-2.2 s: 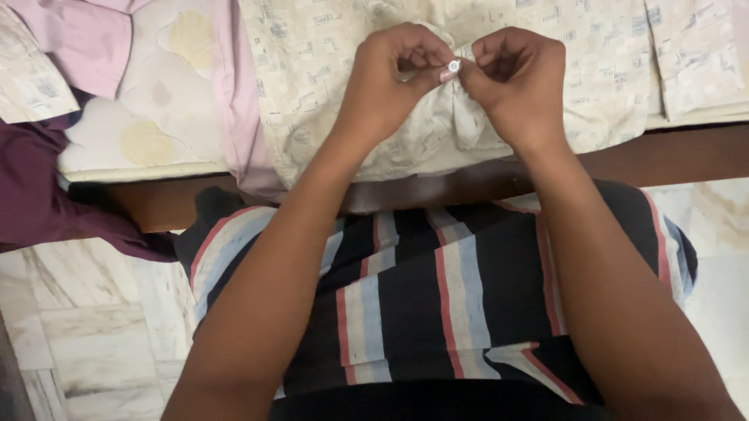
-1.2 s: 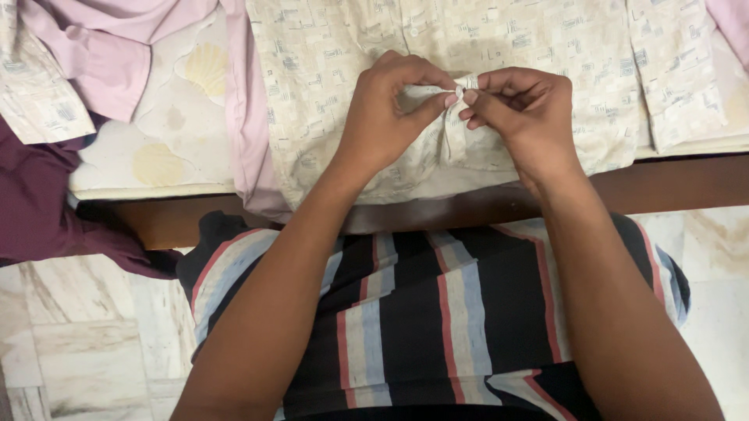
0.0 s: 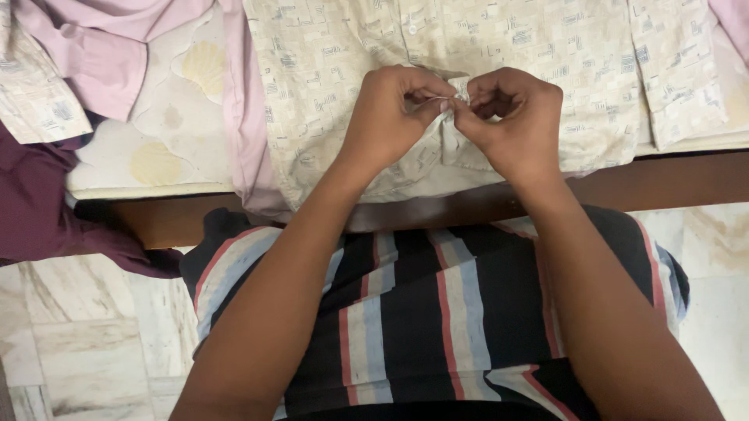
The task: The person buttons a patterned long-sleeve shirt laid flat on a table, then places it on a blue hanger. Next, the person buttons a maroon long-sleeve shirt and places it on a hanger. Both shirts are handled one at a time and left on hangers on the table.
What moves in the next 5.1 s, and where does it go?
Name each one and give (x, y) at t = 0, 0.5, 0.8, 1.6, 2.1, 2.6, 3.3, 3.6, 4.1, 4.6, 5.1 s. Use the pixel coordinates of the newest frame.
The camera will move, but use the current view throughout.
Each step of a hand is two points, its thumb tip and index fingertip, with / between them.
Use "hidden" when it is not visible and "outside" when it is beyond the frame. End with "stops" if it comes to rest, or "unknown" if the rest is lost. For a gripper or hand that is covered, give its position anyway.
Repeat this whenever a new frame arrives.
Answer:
cream patterned shirt: (451, 49) (444, 42) (446, 34) (441, 27) (444, 6) outside outside outside outside outside outside
left hand: (449, 104)/(451, 96) (455, 100)/(489, 64) (455, 96)/(456, 84) (452, 91)/(463, 79) (435, 86)/(435, 81) (313, 137)/(276, 136) (226, 153)/(207, 154) (263, 195)/(248, 192) (294, 246)/(282, 236) (318, 234)/(297, 214) (275, 123)/(261, 117)
right hand: (455, 103)/(468, 94) (459, 105)/(472, 95) (465, 100)/(477, 92) (467, 102)/(471, 90) (471, 121)/(473, 109) (612, 108)/(662, 84) (679, 104)/(666, 128) (646, 152)/(645, 149) (591, 194)/(596, 186) (543, 19)/(558, 37) outside

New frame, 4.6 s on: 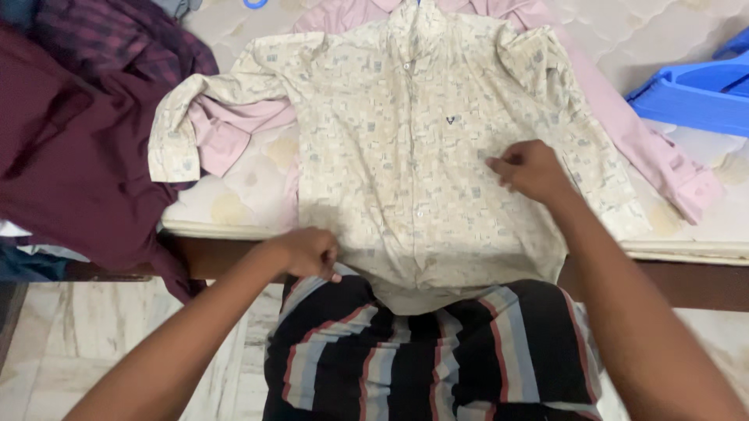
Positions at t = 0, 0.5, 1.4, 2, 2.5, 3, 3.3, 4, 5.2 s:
cream patterned shirt: (421, 152) (421, 152) (429, 164) (425, 203) (431, 218) (430, 212) (430, 218) stops
blue plastic hanger: hidden outside (416, 4) (422, 96) (429, 82) (424, 84) (424, 92) (426, 102) (430, 101)
left hand: (335, 281)/(322, 266) (322, 204)/(314, 199) (371, 56)/(368, 40) (385, 144)/(382, 127) (432, 143)/(411, 108) (395, 135)/(400, 116) (407, 136)/(402, 130) (394, 124)/(401, 135) (376, 125)/(380, 113)
right hand: (491, 162)/(503, 173) (445, 146)/(446, 149) (452, 130)/(454, 132) (445, 133)/(462, 106) (440, 129)/(459, 112) (451, 134)/(467, 106) (453, 130)/(456, 114) (483, 115)/(473, 136) (497, 109)/(479, 115)

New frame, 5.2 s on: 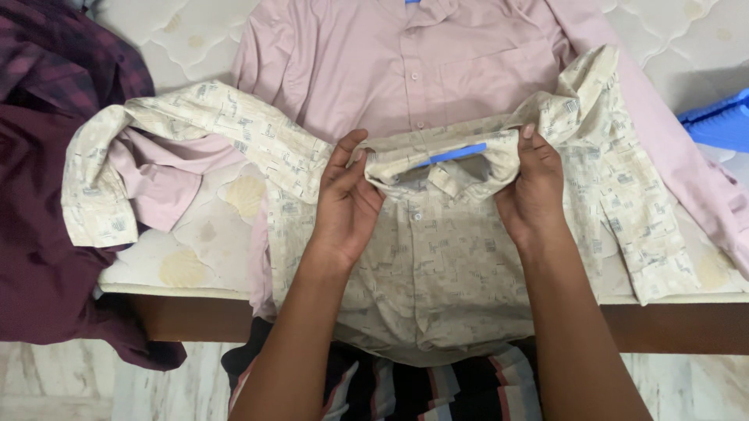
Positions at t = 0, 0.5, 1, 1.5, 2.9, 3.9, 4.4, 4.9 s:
cream patterned shirt: hidden (435, 242) (428, 239) (413, 239) (422, 238) (377, 231) (382, 131) (386, 112)
blue plastic hanger: (454, 154) (454, 146) (448, 139) (443, 139) (438, 128) (436, 127) outside outside
left hand: (366, 153)/(368, 132) (411, 180)/(395, 158) (391, 185)/(387, 157) (397, 177)/(383, 178) (411, 176)/(391, 183) (410, 179)/(398, 176) (417, 160)/(405, 146) (403, 148)/(392, 139)
right hand: (531, 126)/(505, 131) (532, 128)/(495, 141) (510, 130)/(491, 151) (480, 151)/(513, 147) (458, 154)/(476, 178) (480, 152)/(483, 136) (489, 3)/(488, 1) outside

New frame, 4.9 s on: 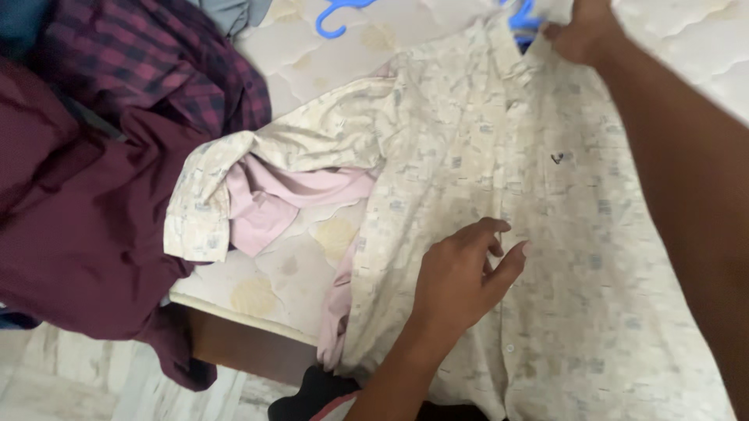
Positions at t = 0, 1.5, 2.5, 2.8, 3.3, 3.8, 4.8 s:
blue plastic hanger: (523, 23) (617, 87) stops
maroon shirt: (88, 222) (86, 277) outside outside outside outside outside
left hand: (527, 248)/(508, 231) outside outside outside/(479, 418) (408, 420)/(415, 374) outside unknown
right hand: (540, 19)/outside (527, 360)/(564, 306) outside outside outside outside outside

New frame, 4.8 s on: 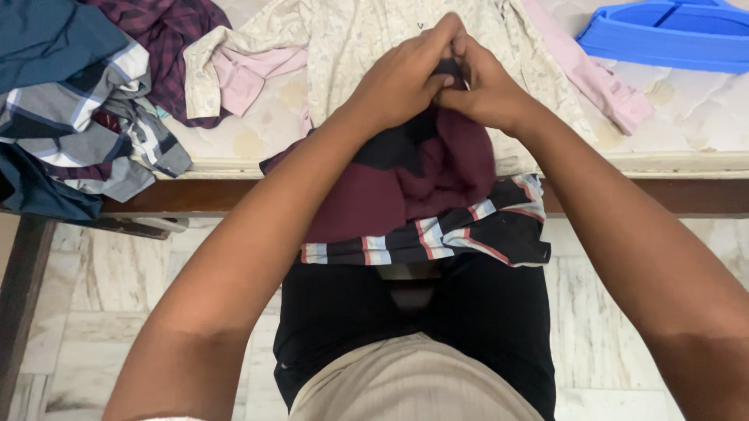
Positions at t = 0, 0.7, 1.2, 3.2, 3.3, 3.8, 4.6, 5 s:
maroon shirt: (404, 164) (410, 193) (380, 158) (434, 101) (415, 99) (409, 93) stops
black striped garment: (427, 240) (427, 240) (427, 240) (427, 240) (427, 240) (465, 276) (436, 221) (390, 192)
left hand: (448, 79)/(454, 36) (347, 146)/(334, 127) (278, 94)/(249, 78) outside outside (420, 262)/(425, 250) (379, 179)/(387, 164) (218, 125)/(220, 120)
right hand: (440, 97)/(435, 51) (498, 112)/(503, 109) (550, 52)/(553, 55) outside outside (462, 255)/(468, 242) (539, 179)/(558, 192) (559, 219)/(555, 209)

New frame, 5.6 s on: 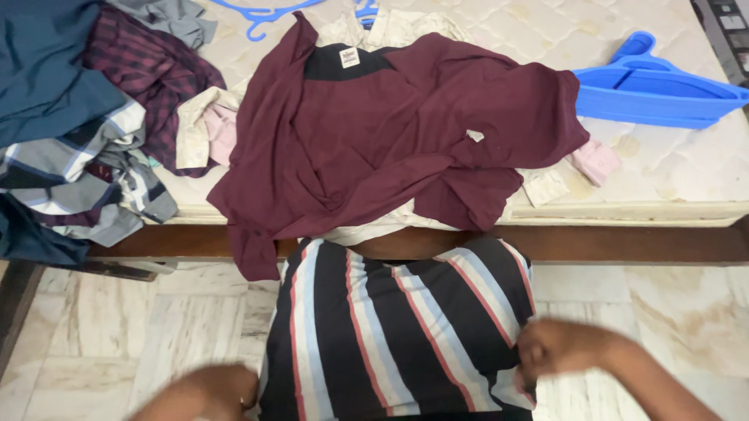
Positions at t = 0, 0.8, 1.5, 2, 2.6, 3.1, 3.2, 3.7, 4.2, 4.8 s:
maroon shirt: (374, 140) (380, 155) (400, 188) (400, 188) (398, 178) (390, 178) (390, 174) (394, 152) (398, 172) (407, 178)
black striped garment: (398, 333) (416, 337) stops
left hand: (241, 407)/(237, 403) (336, 242)/(341, 239) (392, 147)/(390, 140) (360, 133)/(359, 125) (341, 133)/(333, 119) (249, 113)/(231, 107) (293, 98)/(288, 92) (361, 117)/(362, 114) (367, 124)/(367, 120) (371, 138)/(367, 120)
right hand: (523, 381)/(533, 375) (454, 213)/(449, 187) (416, 186)/(416, 172) (440, 140)/(441, 130) (451, 148)/(461, 139) (458, 147)/(462, 142) (467, 147)/(468, 142) (445, 194)/(443, 198) (473, 125)/(485, 116) (534, 111)/(536, 87)

